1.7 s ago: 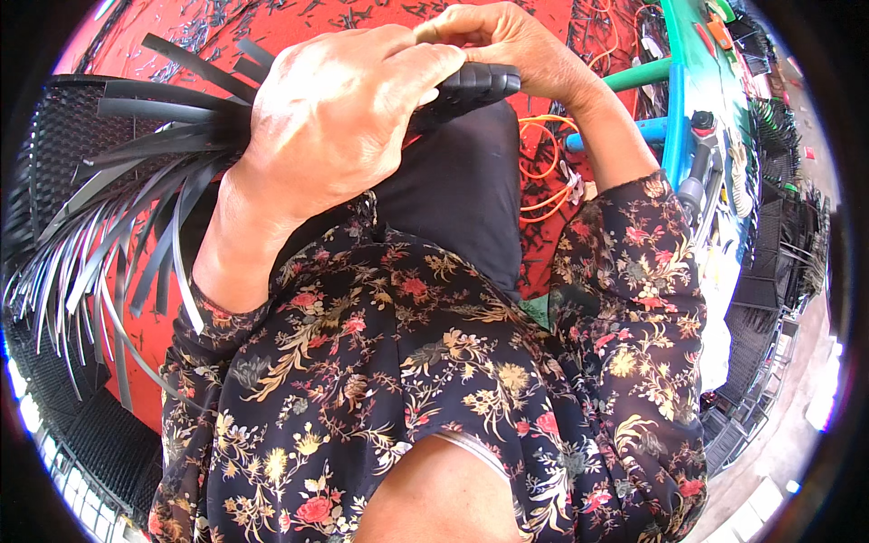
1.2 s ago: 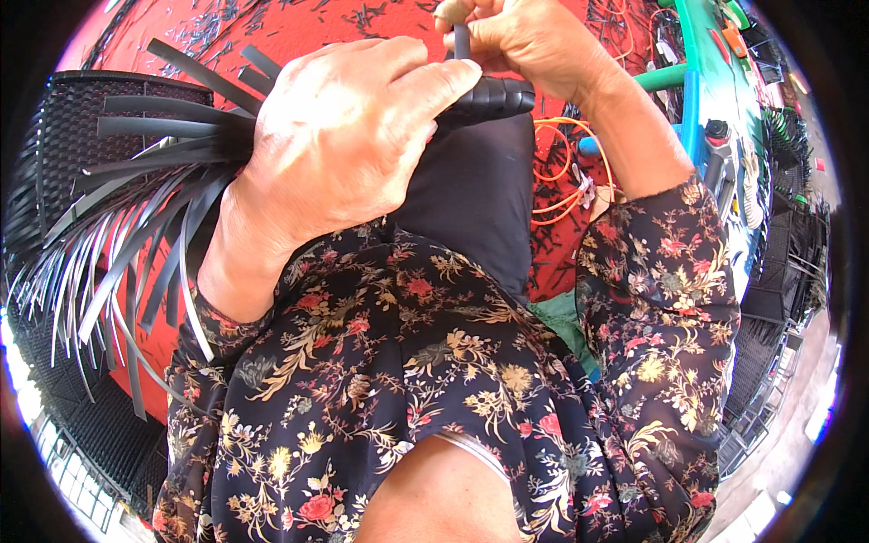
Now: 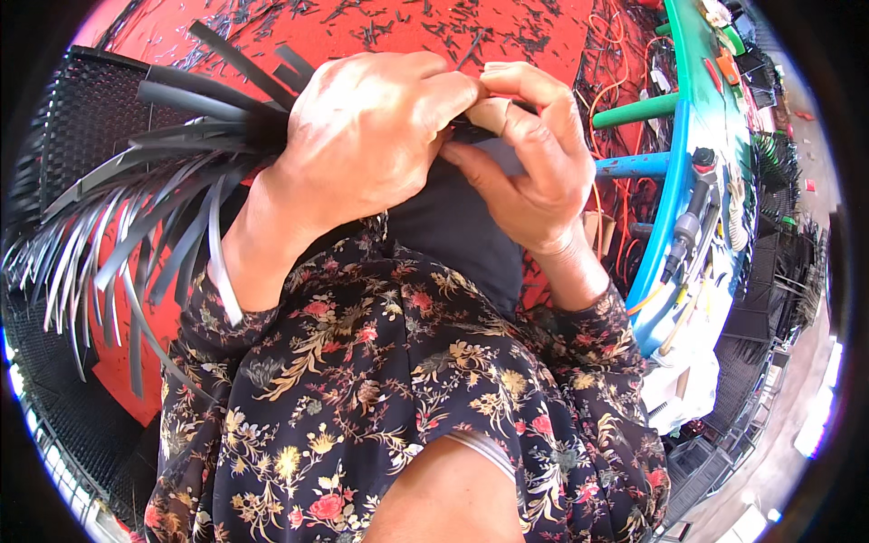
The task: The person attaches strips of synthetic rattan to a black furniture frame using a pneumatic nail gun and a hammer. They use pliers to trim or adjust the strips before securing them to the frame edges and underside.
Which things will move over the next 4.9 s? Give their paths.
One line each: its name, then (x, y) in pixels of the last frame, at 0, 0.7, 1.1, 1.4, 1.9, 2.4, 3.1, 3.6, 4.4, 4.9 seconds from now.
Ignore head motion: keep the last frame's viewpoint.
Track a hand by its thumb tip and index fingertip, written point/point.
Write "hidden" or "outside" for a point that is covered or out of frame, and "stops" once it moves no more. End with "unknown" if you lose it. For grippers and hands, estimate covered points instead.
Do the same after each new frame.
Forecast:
black woven rattan furniture frame: (251, 170) (259, 166) (278, 176) (287, 173) (276, 167) (266, 151) (335, 138) (359, 110) (343, 124) (398, 117)
black rattan strip: (468, 119) (518, 126) (509, 113) (496, 83) (478, 80) (468, 67) (472, 50) (496, 30) (483, 38) hidden
left hand: (426, 113)/(458, 92) (461, 140)/(465, 105) (487, 162)/(468, 128) (496, 152)/(472, 117) (459, 139)/(478, 101) (448, 116)/(468, 89) (471, 54)/(449, 42) (485, 26)/(473, 21) (468, 39)/(481, 18) (457, 40)/(469, 26)
right hand: (450, 143)/(469, 115) (547, 114)/(543, 115) (530, 62)/(521, 71) (490, 31)/(493, 49) (467, 53)/(474, 66) (482, 17)/(469, 28) (455, 86)/(474, 44) (499, 41)/(543, 11) (500, 58)/(538, 26) (618, 107)/(643, 97)

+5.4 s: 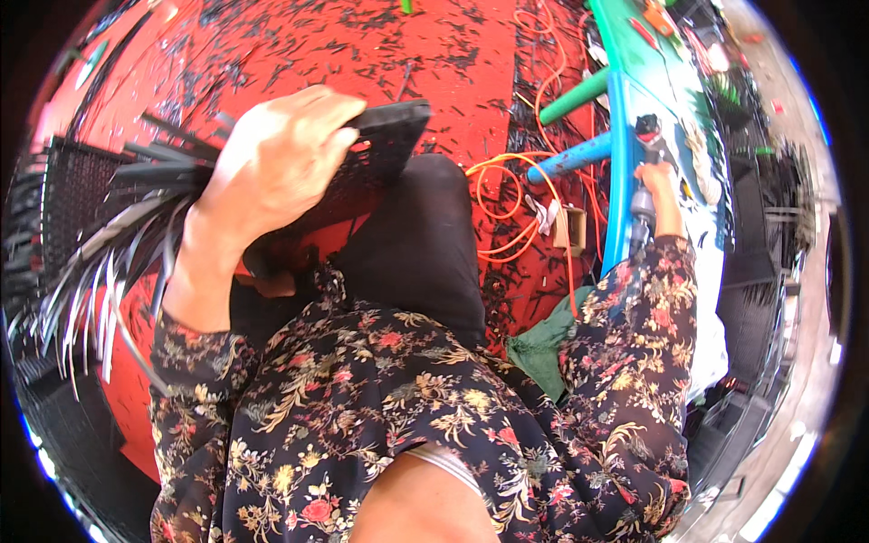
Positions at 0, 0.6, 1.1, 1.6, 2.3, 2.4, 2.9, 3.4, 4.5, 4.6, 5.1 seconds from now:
black woven rattan furniture frame: (292, 231) (310, 216) (244, 215) (249, 213) (279, 207) (262, 201) (324, 212) (312, 214) (289, 223) (293, 218) (282, 208)
gray and red pneumatic nail gun: (648, 170) (598, 181) (481, 248) (436, 269) (475, 266) (584, 219) (643, 187) (653, 185) stops
wooden-handled hammer: (673, 285) (673, 285) (673, 285) (673, 285) (673, 285) (673, 285) (673, 285) (673, 285) (767, 268) (758, 250) (484, 140)
black rattan strip: hidden hidden hidden hidden hidden hidden hidden (342, 108) (362, 106) stops
left hand: (345, 132)/(352, 106) (404, 119)/(397, 109) (424, 121)/(423, 112) (432, 123)/(430, 117) (426, 120)/(421, 76) (416, 119)/(407, 73) (368, 134)/(367, 78) (318, 153)/(333, 106) (357, 152)/(371, 71) (361, 143)/(376, 61) (334, 90)/(342, 39)
right hand: (638, 171)/(648, 176) (602, 226)/(606, 212) (549, 281)/(547, 256) (550, 264)/(548, 255) (610, 200)/(605, 188) (639, 180)/(638, 165) (626, 170)/(647, 166) (697, 248)/(706, 241) (735, 265)/(754, 270) (728, 250)/(751, 245) (554, 274)/(564, 207)

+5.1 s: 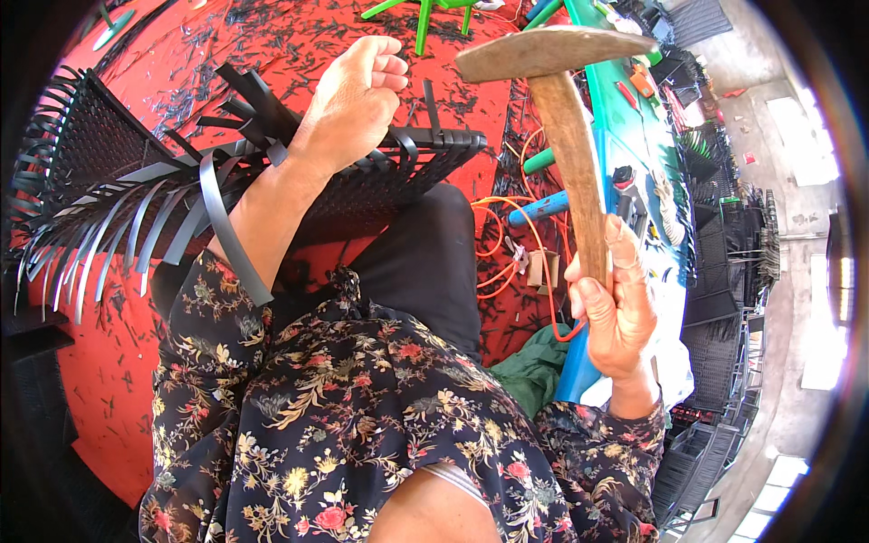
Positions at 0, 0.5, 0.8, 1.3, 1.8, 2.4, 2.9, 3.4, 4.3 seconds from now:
black woven rattan furniture frame: (306, 204) (319, 202) (332, 203) (343, 201) (306, 207) (323, 202) (333, 204) (337, 211) (319, 228)
wooden-handled hammer: (573, 149) (555, 173) (638, 220) (658, 290) (653, 318) stops
yellow-handled cutting pliers: (654, 291) (654, 291) (654, 291) (654, 291) (682, 278) (477, 137) (526, 130) (501, 149) (667, 288)
black rattan strip: (432, 109) (432, 109) (435, 104) (437, 95) (430, 86) (452, 100) (465, 109) (464, 111) hidden
left hand: (385, 96)/(400, 51) (391, 96)/(407, 53) (403, 115)/(407, 71) (379, 110)/(383, 55) (388, 118)/(393, 57) (451, 120)/(469, 103) (451, 104)/(451, 99) (452, 102)/(444, 106) (477, 152)/(483, 57)
right hand: (575, 282)/(587, 223) (564, 276)/(579, 218) (624, 249)/(644, 226) (648, 300)/(659, 294) (687, 273)/(678, 270) (463, 195)/(488, 130) (503, 167)/(536, 102) (523, 181)/(530, 135) (656, 289)/(676, 295)

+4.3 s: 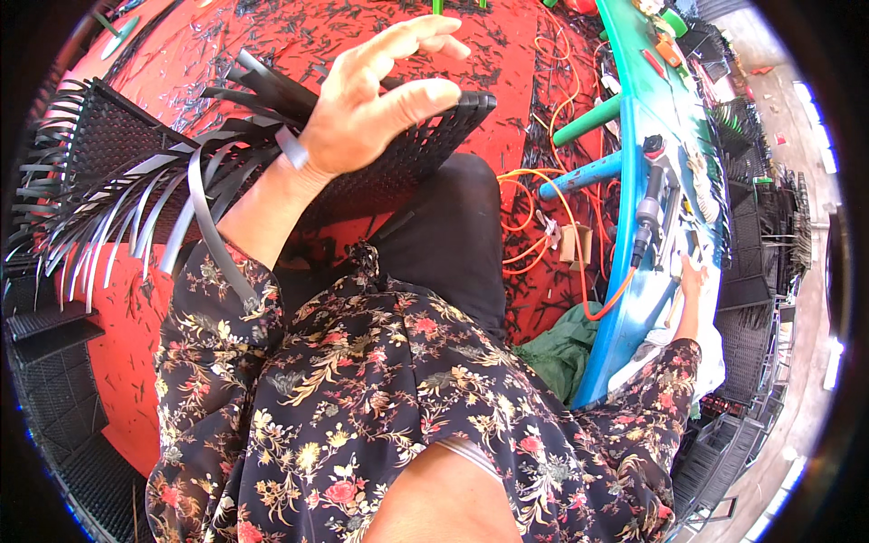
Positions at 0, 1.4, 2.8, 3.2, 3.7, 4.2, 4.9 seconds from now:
black woven rattan furniture frame: (319, 197) (358, 205) (400, 138) (391, 113) (427, 90) (408, 97) (385, 105)
yellow-handled cutting pliers: (693, 255) (661, 272) stops
left hand: (459, 111)/(458, 23) (432, 125)/(428, 95) (366, 99)/(378, 62) (351, 72)/(362, 36) (431, 19)/outside (414, 10)/outside outside
right hand: (680, 256)/(701, 262) (439, 109)/(454, 86) (636, 260)/(583, 208) (483, 83)/(478, 82) (526, 176)/(524, 176) (512, 171)/(513, 173) (538, 174)/(543, 178)

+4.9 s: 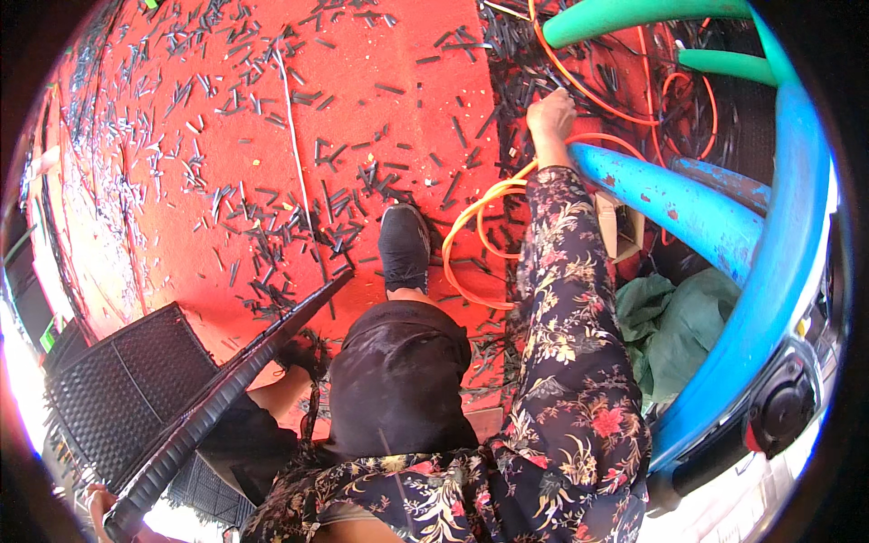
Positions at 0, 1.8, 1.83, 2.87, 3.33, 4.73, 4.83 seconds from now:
black woven rattan furniture frame: (210, 400) (221, 412) (221, 412) (239, 516) (210, 459) (259, 396) (253, 428)
bunch of short black rattan strips: (550, 90) (527, 110) (529, 112) (447, 309) outside (414, 430) (347, 464)
left hand: (124, 514)/(95, 496) (134, 522)/(106, 510) (134, 522)/(106, 510) (232, 524)/(206, 531) (305, 536)/outside (242, 540)/outside (211, 502)/(202, 490)
right hand: (542, 96)/(553, 99) (516, 105)/(514, 108) (517, 106)/(518, 110) (395, 318)/(385, 295) (212, 522)/(196, 510) (398, 424)/(389, 407) (345, 455)/(342, 440)

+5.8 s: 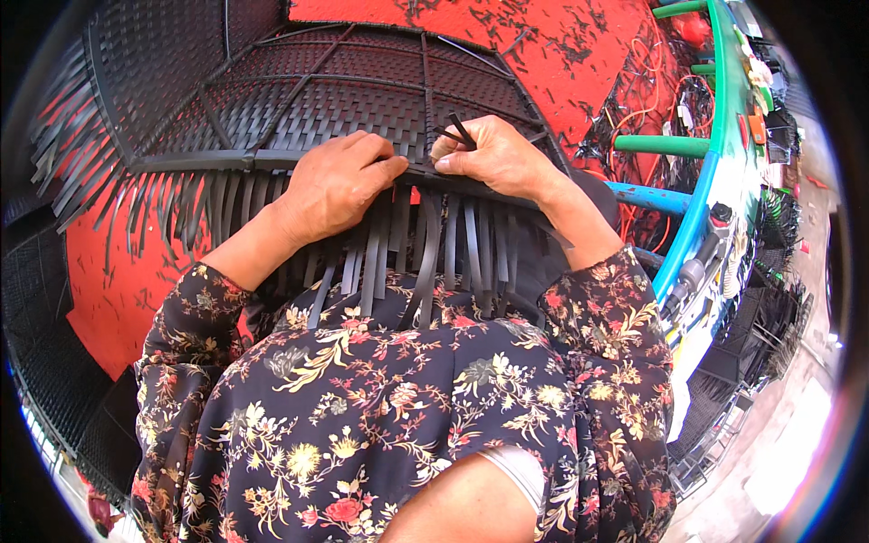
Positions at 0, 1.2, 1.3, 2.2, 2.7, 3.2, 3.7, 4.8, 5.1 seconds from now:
black woven rattan furniture frame: (339, 102) (424, 108) (418, 107) (318, 109) (312, 112) (345, 111) (344, 112) (332, 112) (335, 113)
gray and red pneumatic nail gun: (706, 251) (706, 251) (706, 251) (738, 228) (571, 122) (579, 159) (584, 157) (577, 160) (589, 156)
left hand: (378, 187)/(399, 162) (354, 177)/(367, 160) (353, 180)/(366, 162) (376, 183)/(387, 168) (388, 189)/(400, 173) (427, 200)/(440, 184) (427, 204)/(437, 185) (424, 189)/(419, 185) (423, 184)/(416, 183)
right hand: (439, 165)/(440, 164) (677, 302)/(690, 304) (700, 255)/(711, 269) (727, 216)/(730, 220) (607, 194)/(583, 168) (611, 214)/(585, 194) (620, 220)/(574, 185) (616, 225)/(560, 171) (626, 217)/(578, 163)

